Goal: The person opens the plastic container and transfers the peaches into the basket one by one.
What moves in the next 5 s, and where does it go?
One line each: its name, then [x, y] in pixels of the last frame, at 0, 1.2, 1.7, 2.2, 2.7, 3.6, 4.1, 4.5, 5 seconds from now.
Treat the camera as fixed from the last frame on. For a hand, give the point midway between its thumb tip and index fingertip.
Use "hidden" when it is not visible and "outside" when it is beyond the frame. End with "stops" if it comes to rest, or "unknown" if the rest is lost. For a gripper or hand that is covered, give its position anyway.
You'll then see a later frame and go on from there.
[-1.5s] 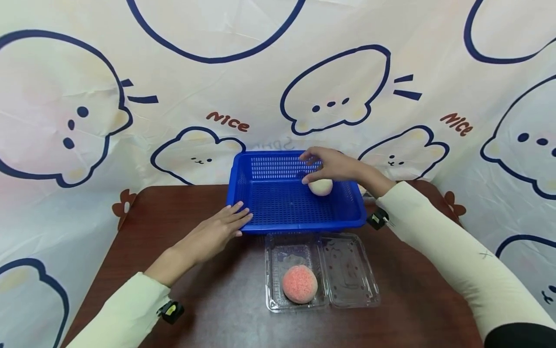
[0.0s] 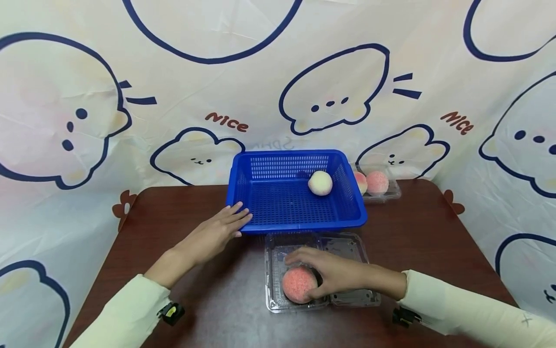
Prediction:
pink and cream peach: [299, 284] [293, 270] [291, 270] [289, 252] [293, 217] [305, 185] [314, 171] [320, 163] [323, 164]
right hand: [289, 280] [287, 271] [285, 270] [287, 252] [294, 216] [307, 182] [316, 169] [322, 162] [325, 163]

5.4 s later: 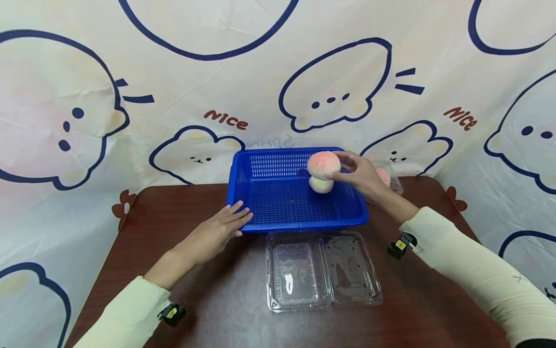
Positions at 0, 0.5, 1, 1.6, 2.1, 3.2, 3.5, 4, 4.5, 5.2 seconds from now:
pink and cream peach: [324, 165] [324, 167] [323, 172] [322, 178] [324, 181] [325, 193] [325, 196] stops
right hand: [325, 164] [325, 166] [323, 170] [321, 176] [321, 180] [319, 192] [319, 196] [320, 201] [321, 198] [321, 196]

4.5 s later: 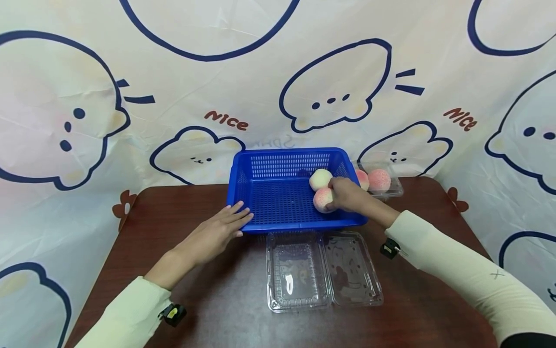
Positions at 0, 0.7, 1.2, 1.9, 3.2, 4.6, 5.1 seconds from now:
clear plastic clamshell container: [324, 272] [324, 272] [324, 272] [324, 271] [287, 279] [177, 271] [177, 270]
left hand: [242, 225] [243, 224] [249, 228] [262, 262] [225, 270] [117, 268] unknown
right hand: [321, 199] [321, 197] [337, 187] [355, 249] [330, 259] [233, 252] [230, 253]

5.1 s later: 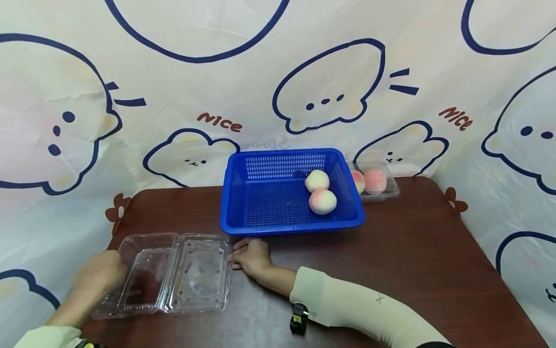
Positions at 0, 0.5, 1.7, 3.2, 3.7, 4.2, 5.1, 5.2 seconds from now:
clear plastic clamshell container with two peaches: [374, 182] [374, 182] [374, 182] [373, 182] [380, 192] [386, 206] [389, 239] [387, 243]
right hand: [225, 256] [234, 265] [375, 176] [383, 181] [395, 189] [404, 204] [409, 236] [407, 241]

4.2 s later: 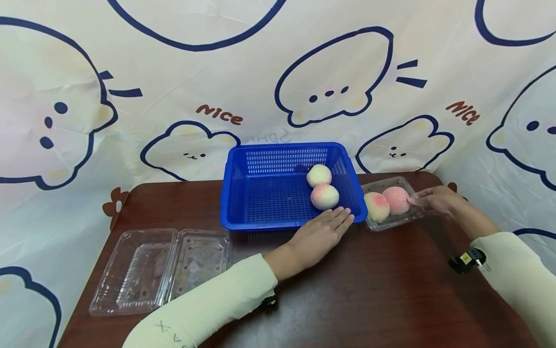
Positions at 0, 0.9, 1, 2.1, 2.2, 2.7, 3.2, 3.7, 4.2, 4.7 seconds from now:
clear plastic clamshell container with two peaches: [390, 203] [393, 236] [391, 240] [344, 262] [337, 262] [303, 264] [296, 265] stops
left hand: [339, 224] [339, 234] [338, 243] [301, 259] [292, 258] [258, 256] [252, 256] [249, 264] [249, 278] [253, 279]
right hand: [407, 200] [412, 233] [411, 238] [368, 263] [360, 265] [328, 268] [321, 268] [315, 269] [257, 293] [259, 298]

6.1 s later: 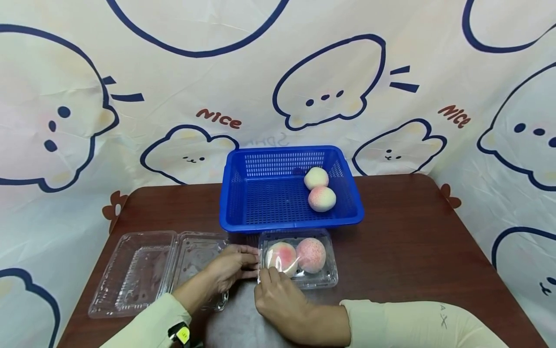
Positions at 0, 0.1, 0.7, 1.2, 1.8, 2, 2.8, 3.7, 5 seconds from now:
clear plastic clamshell container with two peaches: [297, 259] [297, 259] [297, 258] [297, 258] [297, 258] [297, 259] [312, 275] [312, 271] [313, 267]
left hand: [255, 258] [255, 258] [256, 257] [255, 256] [256, 256] [256, 259] [261, 258] [274, 271] [276, 266]
right hand: [261, 287] [261, 287] [258, 282] [260, 282] [272, 281] [297, 273] [324, 303] [294, 301] [285, 301]

